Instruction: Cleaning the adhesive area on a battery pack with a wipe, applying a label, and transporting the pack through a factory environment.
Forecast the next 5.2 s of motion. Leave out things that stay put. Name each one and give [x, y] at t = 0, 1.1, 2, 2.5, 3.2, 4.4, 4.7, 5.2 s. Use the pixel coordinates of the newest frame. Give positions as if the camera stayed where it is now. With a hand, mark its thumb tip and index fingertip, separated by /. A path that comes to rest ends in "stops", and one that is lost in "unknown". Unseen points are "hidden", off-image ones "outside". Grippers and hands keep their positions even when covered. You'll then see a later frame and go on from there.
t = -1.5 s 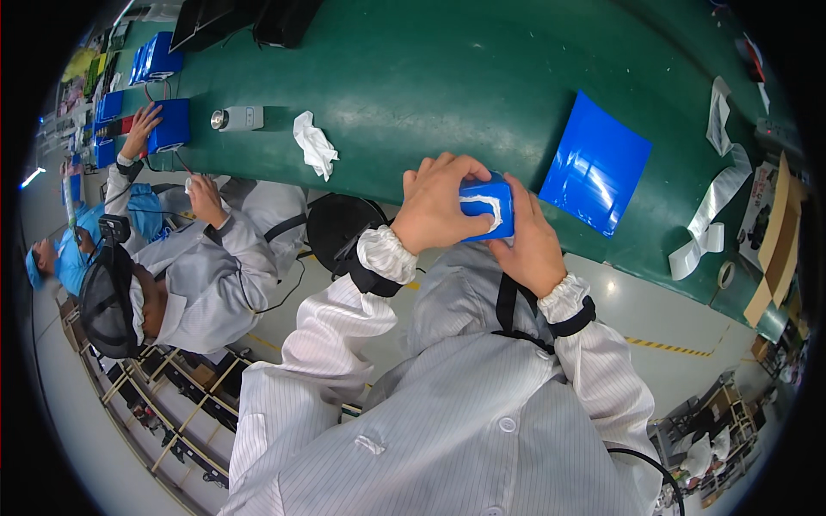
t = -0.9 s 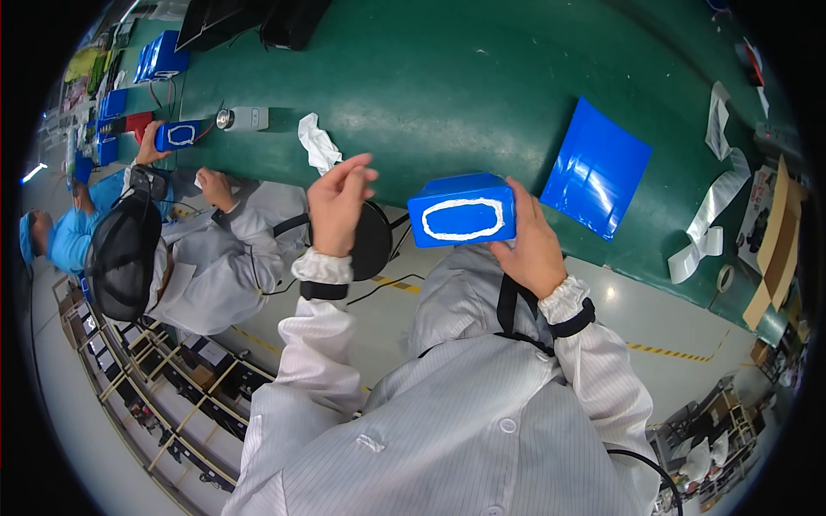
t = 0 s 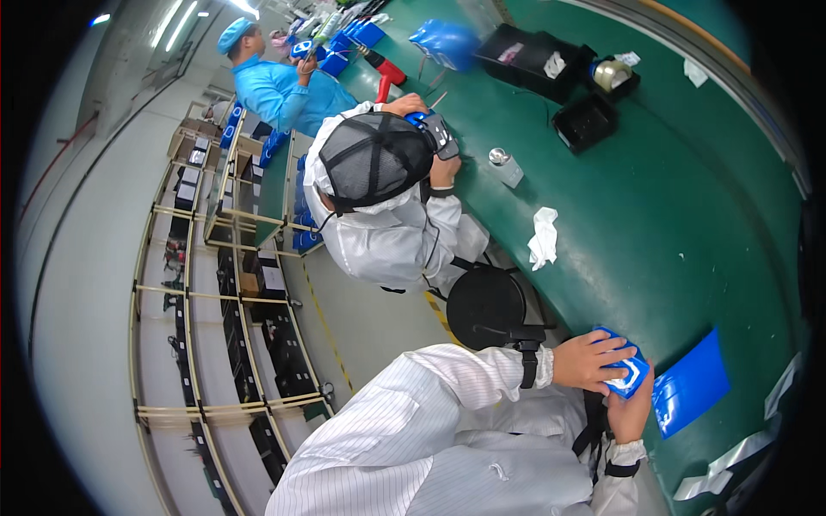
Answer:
blue battery pack with red and black wires: [622, 366] [610, 354] [624, 355] [622, 356] [617, 360] [624, 463] [614, 450] [614, 465]
white cleaning wipe: hidden [642, 384] [608, 375] [616, 380] [638, 426] [663, 512] [653, 481] [649, 485]
left hand: [604, 392]/[624, 372] [594, 314]/[601, 348] [618, 319]/[622, 339] [616, 319]/[620, 339] [613, 326]/[617, 346] [607, 477]/[634, 409] [602, 459]/[622, 404] [594, 477]/[627, 418]
right hand: [615, 390]/[648, 359] [633, 387]/[658, 362] [598, 406]/[598, 382] [605, 407]/[607, 383] [657, 391]/[651, 392] outside [608, 480]/[607, 476] [650, 483]/[657, 478]

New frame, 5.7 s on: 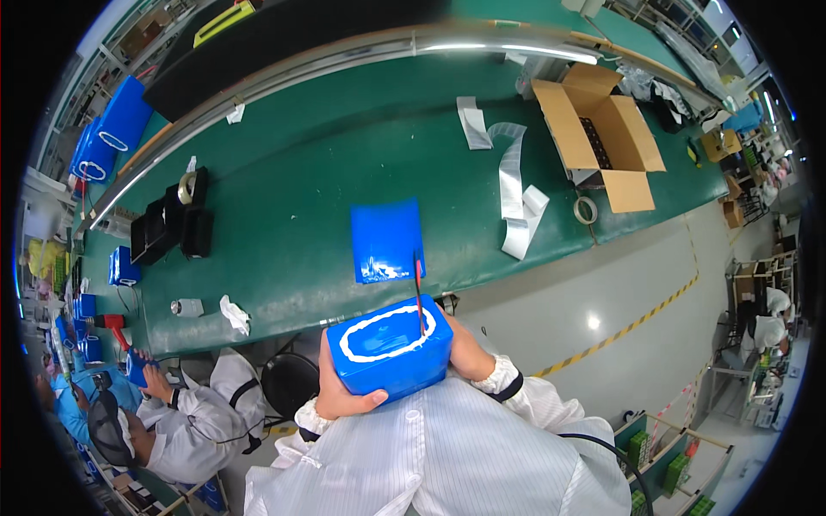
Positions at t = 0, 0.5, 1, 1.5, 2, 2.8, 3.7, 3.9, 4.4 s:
blue battery pack with red and black wires: [390, 350] [430, 375] [424, 383] [400, 399] [405, 393] [418, 388] [408, 386] [407, 389] [411, 400]
white cleaning wipe: [417, 316] [412, 330] [538, 289] [403, 328] [513, 283] [447, 374] [510, 298] [495, 313] hidden
left hand: [386, 389]/[352, 321] [418, 424]/[386, 349] [411, 433]/[386, 361] [404, 437]/[381, 360] [396, 439]/[365, 367] [408, 436]/[381, 363] [397, 433]/[364, 360] [398, 435]/[364, 362] [388, 447]/[359, 373]
right hand: [435, 307]/[410, 310] [462, 304]/[442, 324] [582, 268]/[566, 255] [400, 385]/[369, 387] [542, 280]/[513, 269] [459, 394]/[443, 382] [540, 268]/[533, 249] [494, 318]/[479, 301] [456, 404]/[418, 347]

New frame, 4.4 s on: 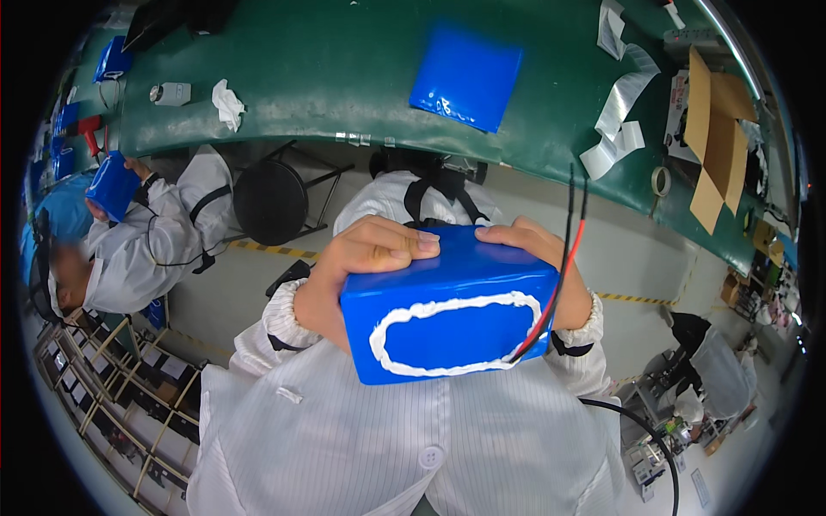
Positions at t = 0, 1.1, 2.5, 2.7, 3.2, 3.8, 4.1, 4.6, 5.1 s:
blue battery pack with red and black wires: [449, 307] [356, 273] [350, 276] [310, 248] [308, 151] [368, 149] [469, 143] [550, 166] [514, 83]
left hand: [392, 362]/[401, 250] [301, 324]/[340, 202] [320, 306]/[310, 303] [267, 284]/[238, 296] [284, 208]/[295, 146] [348, 199]/[334, 133] [457, 188]/[431, 126] [544, 207]/[516, 154] [537, 121]/[477, 108]
right hand: [489, 325]/[481, 233] [430, 327]/[455, 237] [426, 284]/[414, 217] [418, 270]/[383, 203] [350, 225]/[388, 128] [384, 217]/[412, 176] [480, 190]/[481, 168] [565, 170]/[548, 174] [508, 64]/[505, 55]

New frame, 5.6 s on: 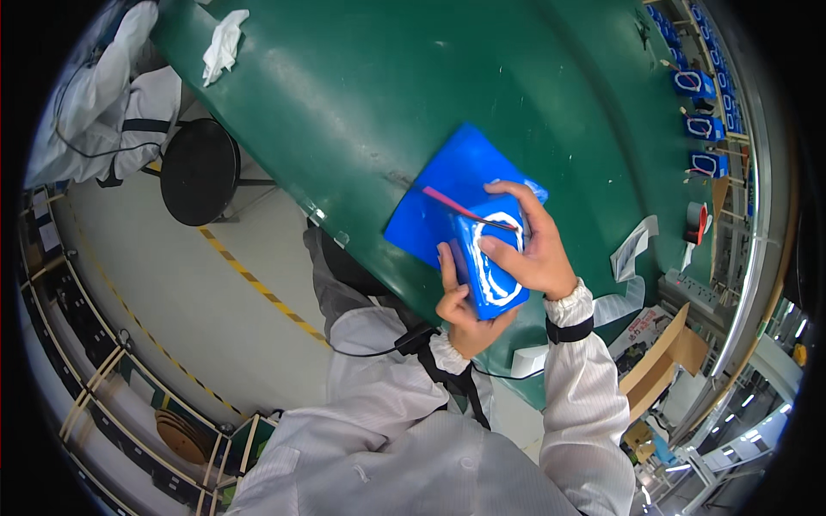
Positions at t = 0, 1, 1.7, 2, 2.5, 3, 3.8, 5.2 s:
blue battery pack with red and black wires: [490, 255] [485, 244] [478, 249] [490, 244] [489, 259] [489, 259] [478, 244] [485, 231]
white cleaning wipe: hidden [561, 226] [512, 249] [507, 253] [559, 323] [456, 284] [569, 313] [569, 313]
long strip of label backing paper: [613, 307] [613, 307] [613, 307] [613, 307] [613, 307] [613, 307] [613, 307] [572, 334]
left hand: [516, 290]/[465, 282] [456, 276]/[434, 216] [446, 233]/[441, 207] [409, 211]/[436, 210] [326, 170]/[324, 159] [287, 192]/[289, 185] [407, 236]/[456, 150] [503, 351]/[516, 340]
right hand: [484, 247]/[490, 193] [554, 195]/[531, 196] [504, 314]/[490, 292] [467, 280]/[457, 253] [537, 340]/[541, 320] [428, 319]/[418, 296] [445, 282]/[506, 243] [524, 355]/[532, 357]

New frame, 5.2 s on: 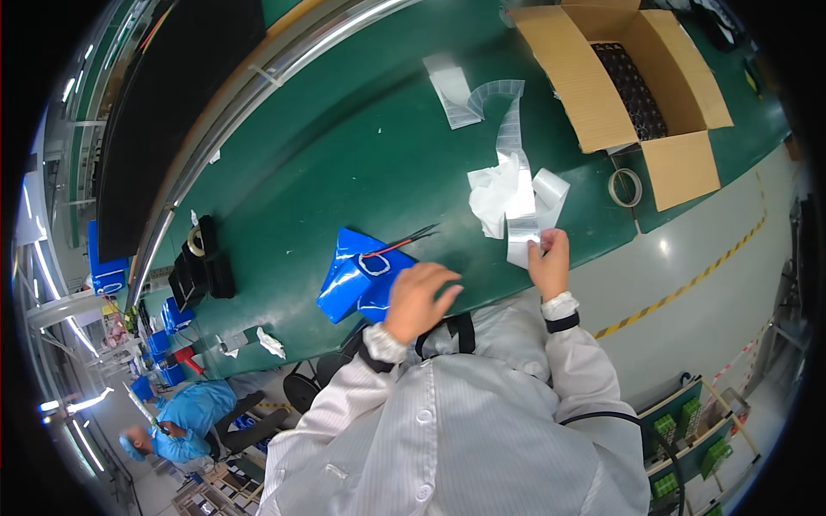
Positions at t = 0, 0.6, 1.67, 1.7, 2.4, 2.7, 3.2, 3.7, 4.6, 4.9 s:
small white printed label: hidden [517, 239] [359, 309] [355, 313] [353, 300] [358, 280] stops
long strip of label backing paper: [523, 187] [521, 178] [518, 169] stops
left hand: [457, 293]/[454, 278] [514, 246]/[514, 237] [319, 332]/[362, 303] [315, 336]/[358, 307] [326, 316]/[346, 300] [353, 306]/[339, 287] [362, 298]/[346, 289] [364, 300]/[354, 286] [362, 298]/[354, 285] [358, 297]/[350, 289]
right hand: [532, 242]/[545, 232] [523, 241]/[523, 231] [393, 294]/[388, 281] [387, 295]/[383, 283] [373, 292]/[374, 289] [372, 270]/[373, 267] [373, 266]/[377, 265] [374, 267]/[377, 265] [386, 258]/[386, 251] [380, 254]/[383, 249]

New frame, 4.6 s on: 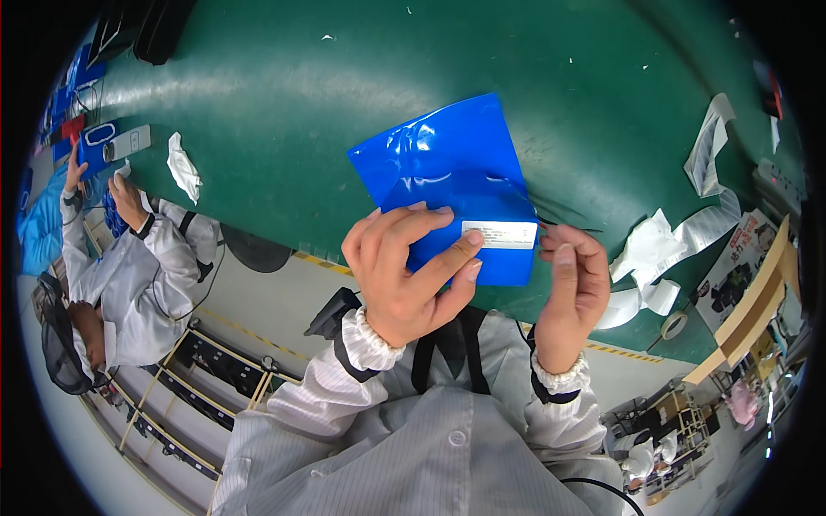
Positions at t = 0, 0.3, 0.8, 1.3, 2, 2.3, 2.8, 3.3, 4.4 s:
blue battery pack with red and black wires: [465, 235] [465, 235] [451, 229] [458, 199] [529, 408] [563, 485] [602, 473] [649, 442] [697, 426]
small white printed label: [499, 235] [495, 231] [489, 218] [490, 188] hidden hidden hidden hidden hidden
left hand: [466, 264]/[474, 237] [457, 254]/[458, 236] [346, 255]/[353, 222] [470, 241]/[484, 162] [492, 424]/[547, 379] [536, 496]/[586, 470] [595, 478]/[624, 456] [647, 451]/[663, 425] [696, 429]/[704, 413]
right hand: [559, 248]/[558, 230] [538, 217]/[541, 208] [468, 209]/[521, 171] [586, 319]/[584, 310] [526, 376]/[527, 364] [552, 486]/[588, 457] [569, 477]/[577, 468] [649, 453]/[654, 443] [694, 434]/[693, 434]

